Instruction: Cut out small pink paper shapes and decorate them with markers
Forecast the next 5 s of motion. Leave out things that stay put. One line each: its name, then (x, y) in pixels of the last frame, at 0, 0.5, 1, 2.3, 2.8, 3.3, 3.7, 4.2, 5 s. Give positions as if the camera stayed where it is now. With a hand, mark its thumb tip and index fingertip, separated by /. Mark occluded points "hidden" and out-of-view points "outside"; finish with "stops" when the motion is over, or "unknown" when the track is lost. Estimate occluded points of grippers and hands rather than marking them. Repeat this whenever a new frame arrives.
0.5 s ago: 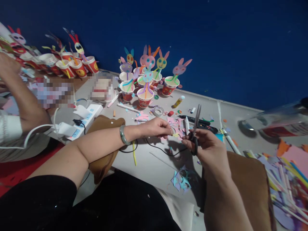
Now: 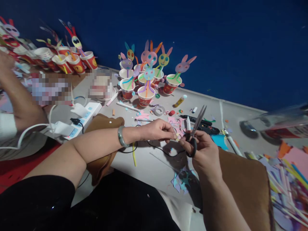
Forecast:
black-handled scissors: (194, 132) (193, 131) (188, 132) (180, 136) stops
small yellow paper piece: (178, 137) (178, 137) (176, 140) (177, 126) (177, 126) (177, 126) (177, 126) (176, 129) (175, 130)
left hand: (180, 138)/(173, 140) (177, 141)/(175, 140) (173, 145)/(172, 144) (179, 127)/(175, 129) (179, 128)/(173, 130) (179, 127)/(173, 130) (179, 128)/(174, 131) (178, 127)/(173, 130) (176, 128)/(172, 128)
right hand: (178, 141)/(187, 132) (177, 141)/(185, 132) (175, 143)/(182, 135) (170, 150)/(172, 141) (167, 149)/(171, 139) (167, 148)/(172, 140) (168, 148)/(172, 140) (168, 148)/(173, 141) (168, 149)/(174, 143)

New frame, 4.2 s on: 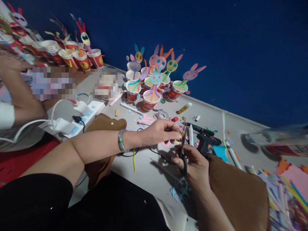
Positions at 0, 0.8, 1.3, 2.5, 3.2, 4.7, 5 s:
black-handled scissors: (183, 144) (183, 145) (183, 145) (202, 146) (205, 146) stops
small yellow paper piece: (182, 138) (180, 138) (179, 140) (179, 145) (181, 145) hidden (185, 144)
left hand: (184, 136)/(178, 138) (182, 136)/(177, 136) (181, 136)/(177, 137) (180, 142)/(176, 150) (179, 148)/(177, 149) (181, 148)/(177, 150) (187, 144)/(182, 143)
right hand: (171, 156)/(176, 149) (171, 157)/(176, 151) (171, 157)/(177, 151) (181, 149)/(189, 142) (187, 146)/(193, 140) (185, 147)/(194, 143) (183, 148)/(192, 140)

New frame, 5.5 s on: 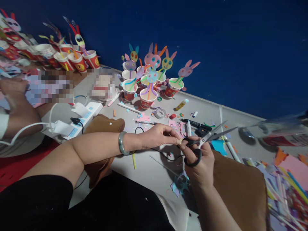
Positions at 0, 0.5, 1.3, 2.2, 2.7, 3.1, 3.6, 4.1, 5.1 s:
black-handled scissors: (201, 142) (200, 141) (179, 141) (176, 141) (176, 141) (177, 141) (178, 141) (185, 139) (176, 141)
small yellow paper piece: (180, 141) (177, 143) (179, 133) (178, 134) (178, 134) (178, 135) (175, 137) (178, 132) (179, 133)
left hand: (182, 142)/(179, 141) (178, 144)/(177, 142) (181, 134)/(176, 135) stops
right hand: (181, 143)/(189, 138) (179, 144)/(186, 137) (168, 149)/(170, 143) (164, 148)/(168, 144) (166, 148)/(168, 144) (167, 148)/(169, 143) (169, 148)/(171, 143) (174, 146)/(176, 143) (165, 148)/(168, 143)

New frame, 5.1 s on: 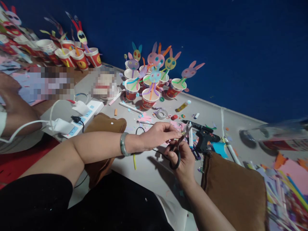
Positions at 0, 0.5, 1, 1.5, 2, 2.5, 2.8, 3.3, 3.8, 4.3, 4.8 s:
black-handled scissors: (179, 142) (178, 143) (178, 142) (178, 143) (200, 144) (207, 144) (206, 144) (205, 146) (204, 145) (209, 145) (206, 144)
small yellow paper piece: (181, 135) (182, 135) (182, 135) (181, 136) (181, 133) (183, 145) (181, 147) (178, 144) (177, 142) stops
left hand: (183, 133)/(176, 137) (183, 134)/(176, 137) (183, 134)/(177, 137) (183, 135)/(176, 137) (184, 133)/(180, 136) (185, 146)/(180, 150) (182, 147)/(180, 151) (182, 144)/(178, 146) (179, 144)/(180, 148) (182, 142)/(180, 143) (179, 138)/(182, 140)
right hand: (167, 150)/(170, 145) (169, 149)/(170, 145) (169, 148)/(170, 144) (170, 149)/(171, 144) (181, 142)/(187, 139) (184, 146)/(194, 138) (183, 146)/(193, 138) (177, 146)/(192, 138) (177, 145)/(192, 138) (188, 141)/(196, 137) (180, 142)/(194, 137)

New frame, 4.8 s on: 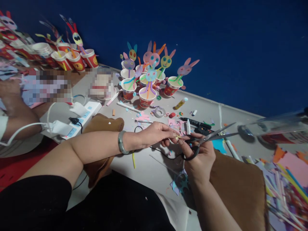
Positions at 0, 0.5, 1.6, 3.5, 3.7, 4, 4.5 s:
black-handled scissors: (203, 140) (201, 140) (200, 139) (193, 132) (189, 131) (184, 134) (188, 136)
left hand: (177, 136)/(179, 137) (174, 134)/(178, 137) (176, 138)/(173, 140) (153, 160)/(148, 163) (153, 157)/(152, 161) (149, 153)/(150, 157) (149, 149)/(150, 154)
right hand: (177, 139)/(191, 134) (179, 137)/(190, 134) (179, 138)/(189, 134) (179, 138)/(185, 134) stops

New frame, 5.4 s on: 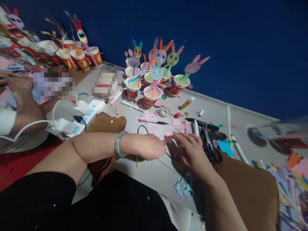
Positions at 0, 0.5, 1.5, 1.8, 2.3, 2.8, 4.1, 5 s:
right hand: (182, 146)/(171, 132) (177, 143)/(169, 134) (168, 135)/(168, 137) (190, 132)/(190, 129) (167, 135)/(167, 137) (187, 132)/(186, 132) unknown

